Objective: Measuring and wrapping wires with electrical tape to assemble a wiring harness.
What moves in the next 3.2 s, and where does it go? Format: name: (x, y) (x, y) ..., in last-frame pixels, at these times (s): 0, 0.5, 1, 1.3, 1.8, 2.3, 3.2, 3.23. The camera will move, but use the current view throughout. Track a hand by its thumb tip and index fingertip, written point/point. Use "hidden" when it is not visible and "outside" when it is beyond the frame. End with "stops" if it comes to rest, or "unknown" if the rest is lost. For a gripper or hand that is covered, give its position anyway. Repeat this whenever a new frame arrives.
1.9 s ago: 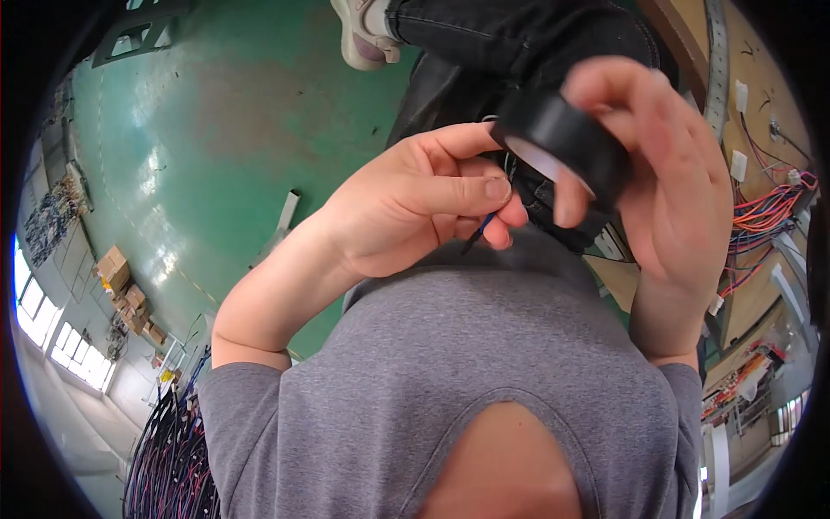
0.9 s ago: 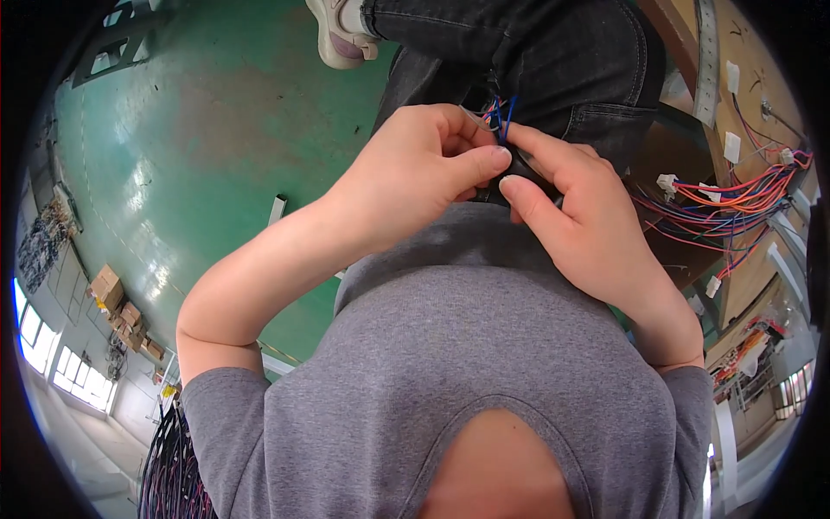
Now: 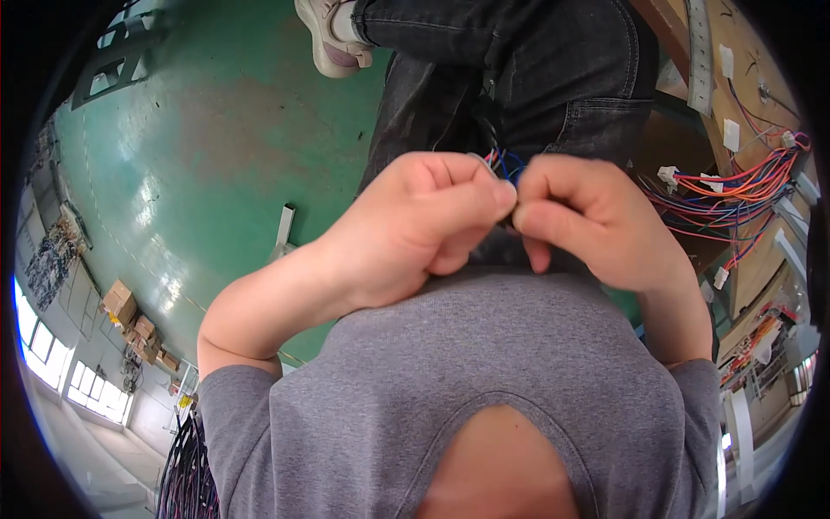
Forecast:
black electrical tape roll: (514, 223) (646, 102) hidden hidden hidden hidden hidden hidden
black-sleeved wiring harness with blue leads: (501, 161) (389, 120) (379, 103) (368, 79) (501, 97) (516, 112) (531, 93) (555, 87)
left hand: (514, 189)/(492, 212) (308, 165)/(290, 171) (243, 137)/(242, 128) (264, 89)/(278, 62) (456, 68)/(459, 51) (497, 44)/(527, 67) (555, 39)/(582, 62) (579, 65)/(606, 75)

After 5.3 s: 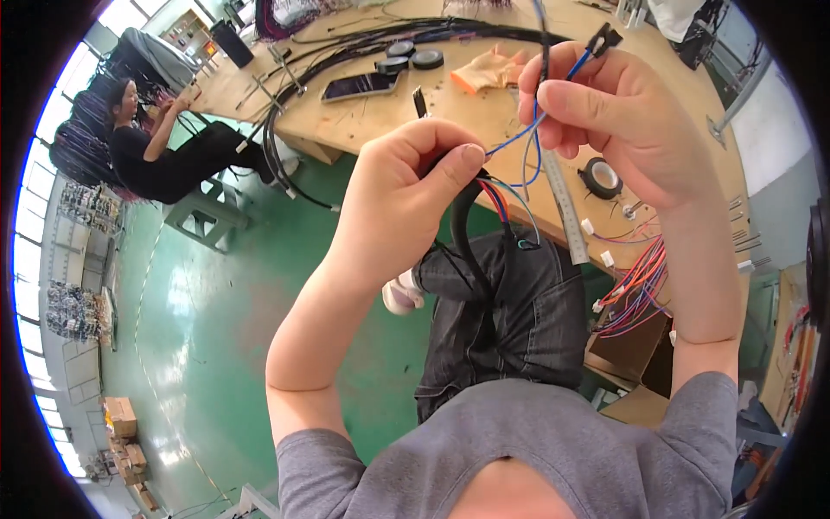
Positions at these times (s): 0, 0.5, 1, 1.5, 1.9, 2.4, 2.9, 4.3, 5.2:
black-sleeved wiring harness with blue leads: (482, 184) (545, 42) (576, 118) (534, 80) (522, 75) (464, 94) (493, 181) (534, 184) (535, 239)
left hand: (483, 153)/(482, 153) outside (560, 11)/(603, 42) (509, 44)/(527, 36) (526, 26)/(512, 47) (447, 52)/(464, 76) (511, 158)/(522, 148) (551, 198)/(550, 225) (533, 250)/(546, 223)

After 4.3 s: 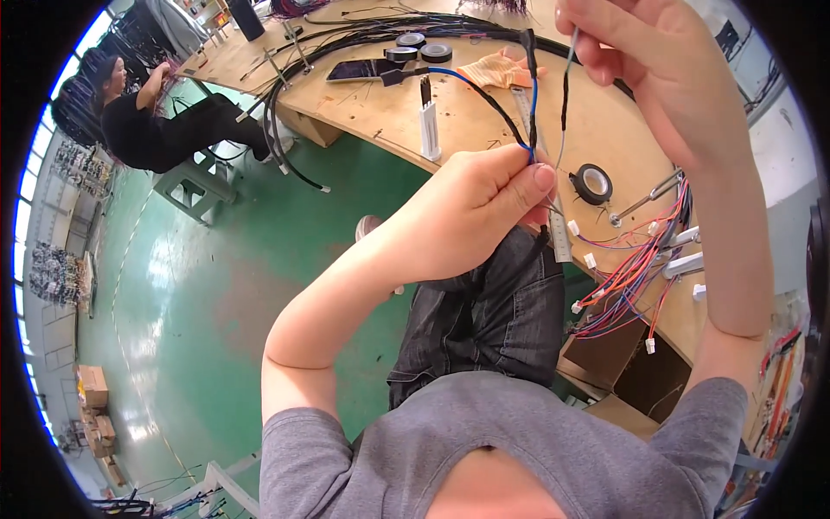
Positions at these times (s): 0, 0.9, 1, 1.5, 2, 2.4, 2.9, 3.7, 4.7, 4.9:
black-sleeved wiring harness with blue leads: (534, 156) (530, 216) (527, 223) (510, 209) (532, 222) (524, 215) (521, 210) (533, 224) (540, 228) (540, 233)
left hand: (549, 174)/(545, 205) (526, 227)/(541, 204) (526, 232)/(540, 205) (499, 215)/(523, 233) (518, 219)/(530, 231) (509, 212)/(528, 228) (503, 206)/(523, 222) (517, 222)/(533, 234) (522, 228)/(544, 240) (523, 230)/(542, 238)
right hand: outside (582, 97)/(578, 102) (593, 106)/(585, 109) (592, 139)/(576, 117) (588, 167)/(564, 145) (583, 167)/(564, 140) (589, 169)/(587, 148) (589, 178)/(582, 160) (594, 177)/(585, 161) (601, 173)/(592, 157)

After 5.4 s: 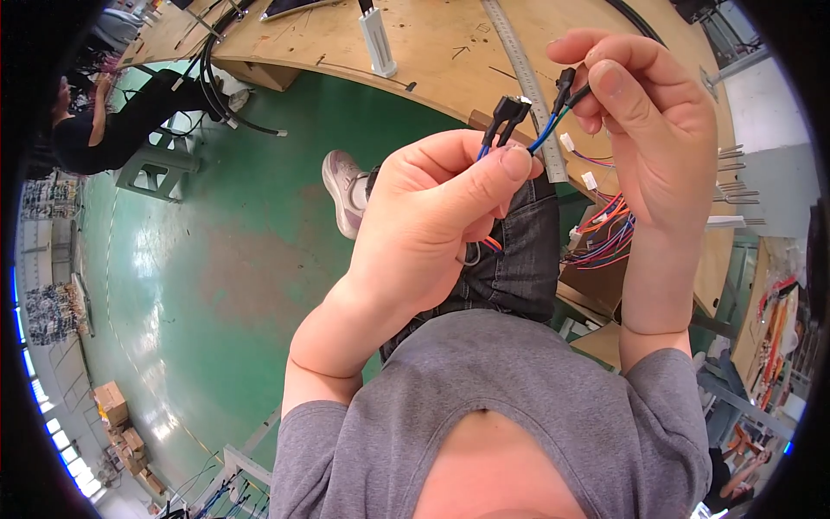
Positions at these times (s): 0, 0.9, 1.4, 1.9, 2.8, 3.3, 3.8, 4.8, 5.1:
black-sleeved wiring harness with blue leads: (530, 151) (507, 160) (524, 190) (546, 172) (536, 172) (536, 173) (530, 173) (518, 189) (533, 170)
left hand: (515, 152)/(529, 163) (486, 147)/(510, 159) (511, 159)/(525, 174) (531, 165)/(548, 178) (524, 170)/(534, 178) (528, 178)/(534, 182) (520, 171)/(529, 178) (503, 147)/(533, 158) (522, 164)/(529, 159)
right hand: (609, 70)/(592, 55) (589, 108)/(586, 95) (594, 107)/(581, 94) (579, 105)/(584, 101) (594, 117)/(585, 95) (584, 122)/(560, 112) (549, 181)/(525, 136) (590, 126)/(574, 126) (596, 121)/(580, 118)

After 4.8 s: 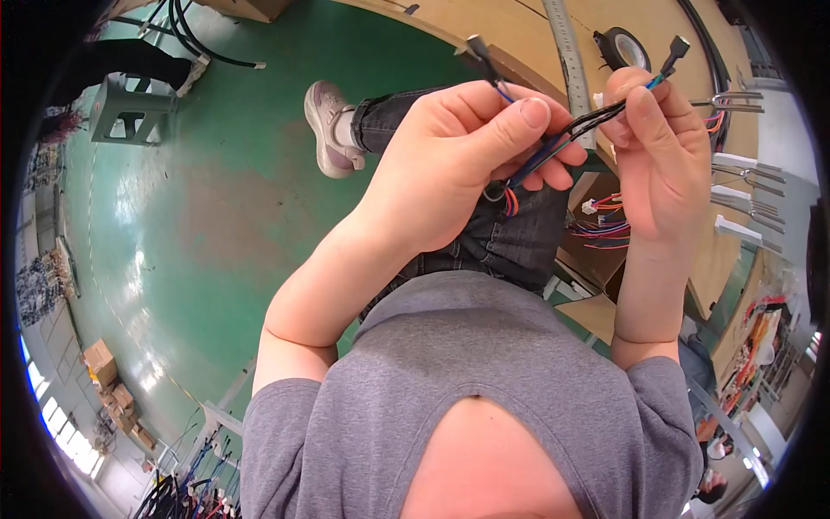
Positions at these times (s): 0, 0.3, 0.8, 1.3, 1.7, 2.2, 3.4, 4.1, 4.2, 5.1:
black-sleeved wiring harness with blue leads: (539, 153) (560, 132) (557, 145) (551, 135) (551, 134) (546, 134) (548, 140) stops
left hand: (529, 97)/(562, 117) (550, 124)/(557, 117) (545, 143)/(552, 143) (541, 140)/(549, 130) (536, 130)/(555, 123) (530, 127)/(550, 119) (531, 134)/(546, 126) (534, 136)/(552, 136) (534, 134)/(552, 136) (541, 132)/(554, 162)
right hand: (644, 99)/(622, 91) (651, 94)/(630, 85) (645, 94)/(628, 82) (644, 102)/(623, 86) (626, 94)/(608, 82) (597, 86)/(587, 69) (634, 105)/(615, 94) (598, 99)/(592, 97) (596, 98)/(591, 98) (604, 97)/(591, 97)

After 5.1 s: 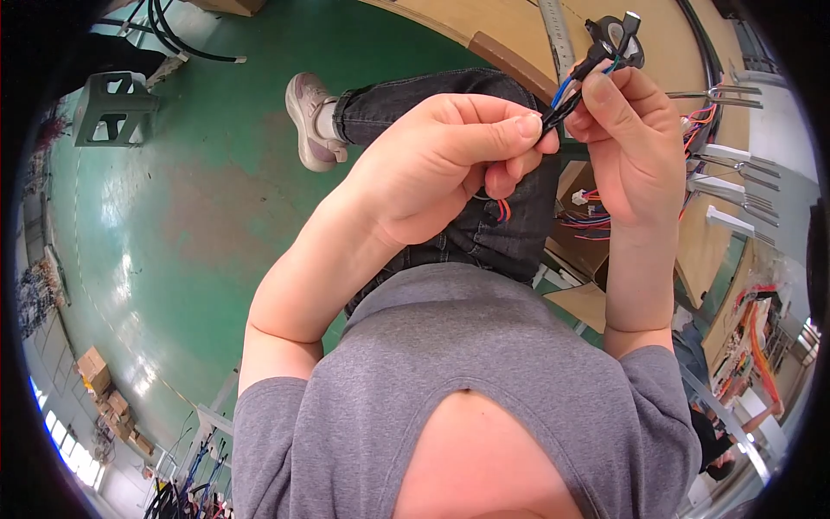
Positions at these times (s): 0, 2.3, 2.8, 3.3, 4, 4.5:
black-sleeved wiring harness with blue leads: (546, 125) (545, 119) (545, 117) (546, 115) (535, 105) (538, 159)
left hand: (538, 116)/(550, 147) (533, 110)/(544, 130) (529, 106)/(543, 114) (533, 114)/(545, 116) (526, 106)/(535, 114) (515, 169)/(524, 161)
right hand: (602, 82)/(588, 83) (609, 109)/(594, 95) (570, 112)/(571, 108) (568, 108)/(572, 110) (559, 99)/(543, 96) (594, 137)/(553, 114)

